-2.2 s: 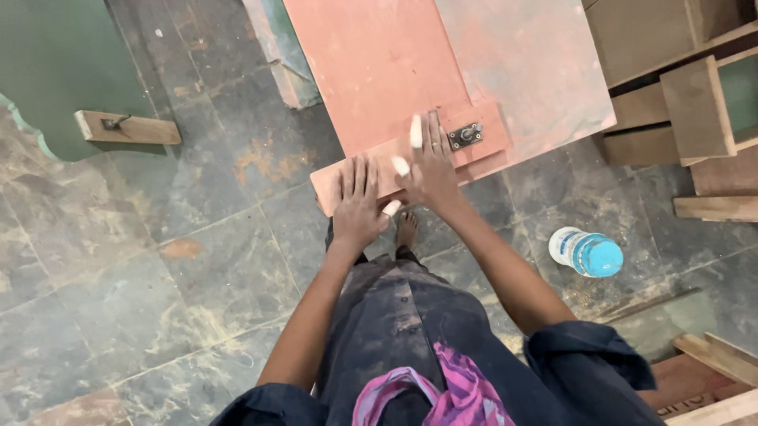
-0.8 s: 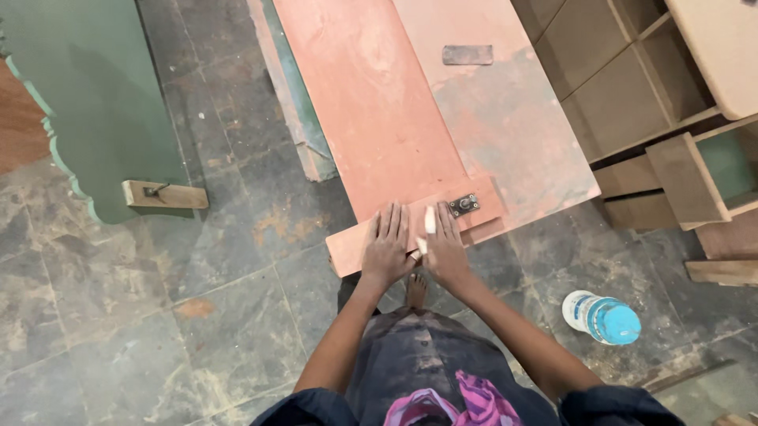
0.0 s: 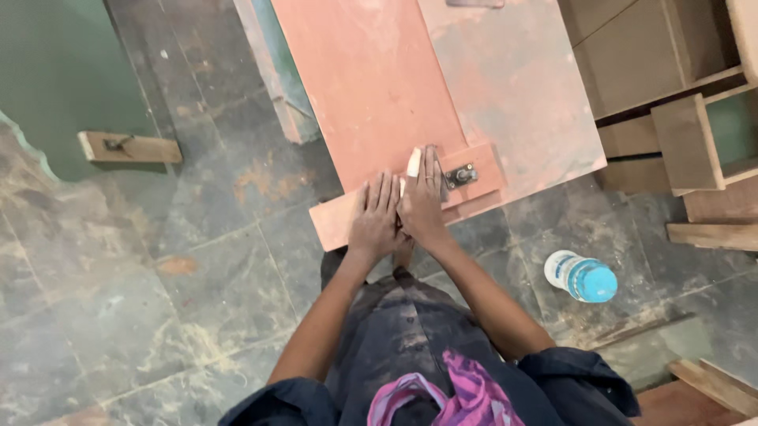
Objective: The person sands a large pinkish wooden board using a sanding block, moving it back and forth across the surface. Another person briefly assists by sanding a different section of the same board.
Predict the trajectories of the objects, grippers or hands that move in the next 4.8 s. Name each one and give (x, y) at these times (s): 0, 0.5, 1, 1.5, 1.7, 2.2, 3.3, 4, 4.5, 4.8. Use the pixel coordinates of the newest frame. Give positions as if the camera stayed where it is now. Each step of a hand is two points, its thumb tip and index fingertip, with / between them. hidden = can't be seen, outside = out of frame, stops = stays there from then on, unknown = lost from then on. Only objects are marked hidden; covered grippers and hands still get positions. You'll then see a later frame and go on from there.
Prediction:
small folded gray-brown sandpaper piece: hidden hidden (421, 159) (418, 212) (456, 196) (448, 189) (471, 181) (383, 181) (414, 150) (357, 167)
left hand: (410, 230)/(398, 184) (412, 226)/(395, 182) (412, 228)/(393, 184) (403, 240)/(393, 205) (408, 238)/(392, 205) (402, 243)/(379, 212) (392, 244)/(377, 208) (378, 234)/(352, 203) (366, 225)/(344, 200) (364, 228)/(346, 199)
right hand: (412, 197)/(430, 166) (412, 205)/(425, 175) (398, 200)/(413, 167) (412, 240)/(418, 200) (439, 221)/(454, 188) (435, 226)/(437, 213) (445, 213)/(450, 182) (391, 211)/(389, 177) (390, 200)/(399, 147) (367, 191)/(366, 153)

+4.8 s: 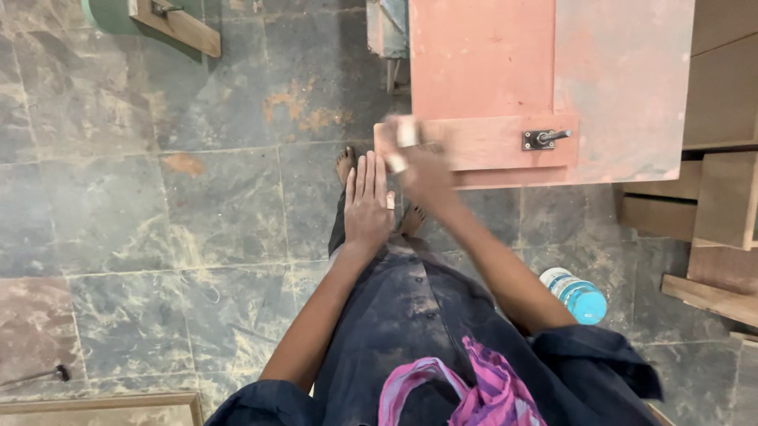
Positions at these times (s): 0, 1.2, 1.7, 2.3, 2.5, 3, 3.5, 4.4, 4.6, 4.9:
small folded gray-brown sandpaper piece: (397, 129) (520, 175) (567, 173) (563, 170) (565, 177) (533, 176) (593, 166) (529, 190) (554, 183) (537, 180)
left hand: (389, 195)/(377, 161) (486, 190)/(495, 157) (501, 188)/(507, 155) (513, 185)/(517, 152) (512, 185)/(517, 151) (514, 184)/(520, 149) (515, 185)/(522, 150) (506, 197)/(513, 157) stops
right hand: (400, 157)/(410, 116) (518, 211)/(522, 177) (556, 206)/(570, 167) (555, 201)/(565, 176) (556, 199)/(559, 170) (553, 192)/(554, 170) (563, 199)/(573, 172) (532, 209)/(533, 190) (551, 204)/(555, 185) (536, 208)/(534, 191)

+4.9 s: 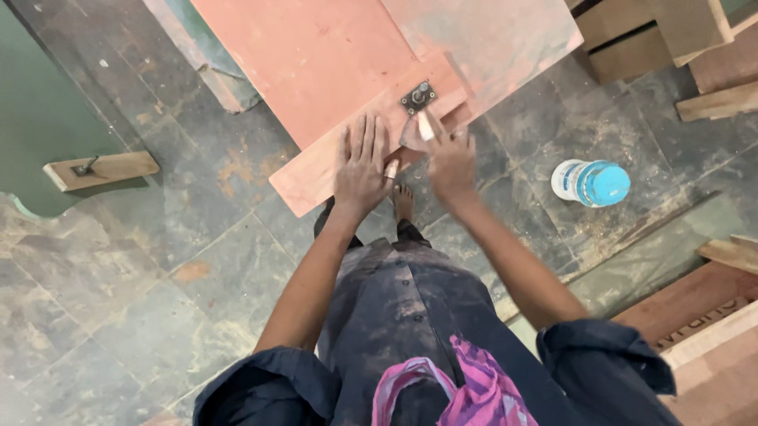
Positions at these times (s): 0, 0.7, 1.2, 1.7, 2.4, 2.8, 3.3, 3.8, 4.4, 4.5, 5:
small folded gray-brown sandpaper piece: (416, 134) (463, 102) (495, 82) (445, 100) (417, 125) hidden hidden hidden hidden hidden hidden
left hand: (396, 164)/(379, 123) (393, 161)/(379, 123) (380, 163)/(364, 124) (377, 167)/(364, 130) (385, 179)/(354, 135) (382, 188)/(358, 145) (402, 198)/(361, 152) (406, 184)/(375, 144) (399, 174)/(369, 134) (397, 169)/(365, 130) (345, 171)/(302, 145)
right hand: (427, 162)/(418, 145) (457, 137)/(452, 105) (492, 107)/(487, 73) (434, 134)/(437, 94) (422, 161)/(407, 126) (407, 176)/(399, 133) (398, 189)/(401, 136) (402, 199)/(417, 133) (396, 185)/(404, 123) (393, 187)/(401, 124) (361, 190)/(348, 134)

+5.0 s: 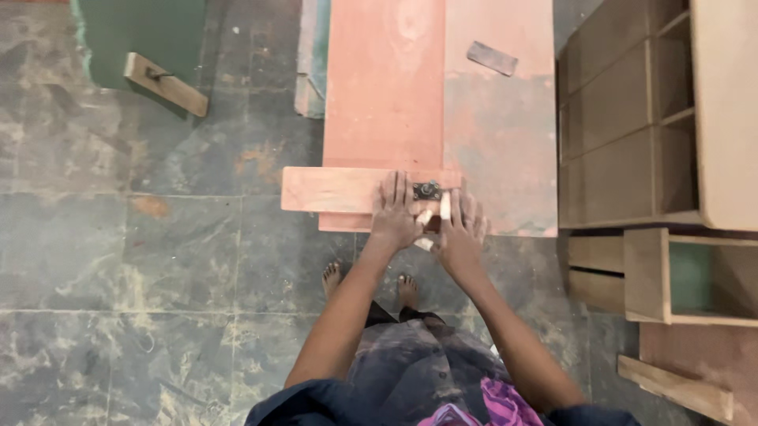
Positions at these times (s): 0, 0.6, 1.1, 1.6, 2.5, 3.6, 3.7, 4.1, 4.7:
left hand: (427, 215)/(406, 179) (432, 214)/(412, 174) (429, 213)/(407, 173) (430, 205)/(411, 168) (435, 214)/(415, 177) (425, 228)/(411, 186) (427, 216)/(411, 177) (432, 202)/(422, 171) (436, 189)/(424, 153)
right hand: (430, 237)/(448, 188) (433, 229)/(452, 180) (429, 223)/(451, 176) (431, 235)/(455, 186) (443, 232)/(461, 182) (434, 236)/(450, 200) (434, 237)/(446, 202) (431, 234)/(461, 184) (440, 202)/(468, 160)

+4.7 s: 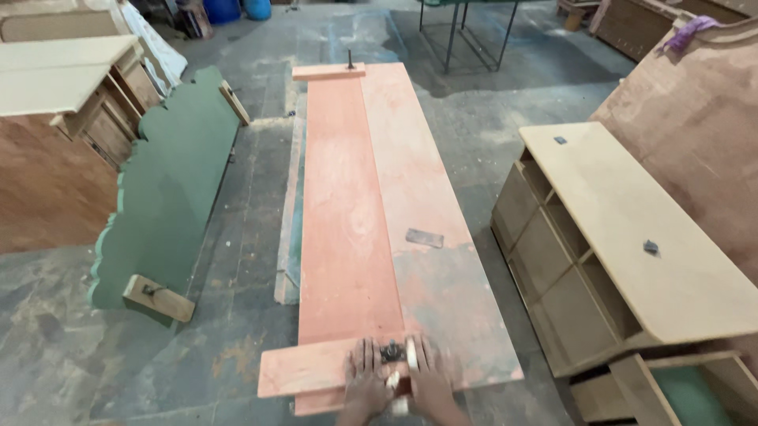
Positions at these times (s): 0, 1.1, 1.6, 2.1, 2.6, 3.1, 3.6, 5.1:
small folded gray-brown sandpaper piece: hidden hidden hidden hidden (404, 361) (367, 373) (335, 343) (506, 414)
left hand: (396, 374)/(377, 344) (394, 374)/(375, 343) (395, 394)/(366, 368) (386, 372)/(358, 345) (326, 386)/(304, 359) (246, 404)/(229, 382) (246, 424)/(233, 399) outside/(506, 423)
right hand: (405, 385)/(412, 337) (405, 389)/(405, 338) (398, 404)/(398, 350) (395, 393)/(393, 346) (384, 409)/(403, 362) (378, 405)/(366, 375) (312, 378)/(324, 358) outside

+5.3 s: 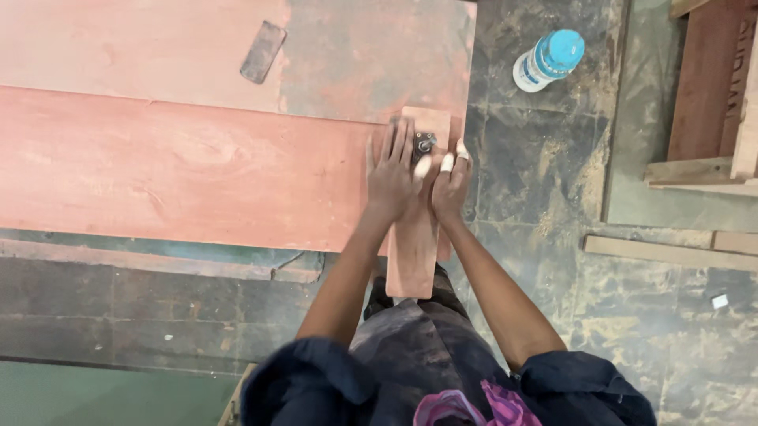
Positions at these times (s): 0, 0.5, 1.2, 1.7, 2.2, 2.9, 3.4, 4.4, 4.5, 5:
small folded gray-brown sandpaper piece: (400, 127) (407, 138) (408, 148) (408, 141) (406, 131) (413, 133) (420, 84) (413, 203) (415, 177) (419, 173)
left hand: (426, 170)/(409, 129) (432, 171)/(413, 131) (416, 157)/(396, 136) (414, 142)/(401, 152) (418, 118)/(412, 114) (420, 127)/(415, 122) (428, 99)/(417, 94) (408, 205)/(406, 180) (416, 183)/(413, 159) (418, 188)/(418, 174)
right hand: (451, 156)/(461, 141) (454, 154)/(464, 139) (459, 150)/(468, 135) (458, 150)/(469, 135) (458, 150)/(466, 134) (460, 151)/(469, 134) (462, 151)/(472, 136) (466, 156)/(473, 140) (467, 156)/(473, 140) (472, 157)/(467, 148)

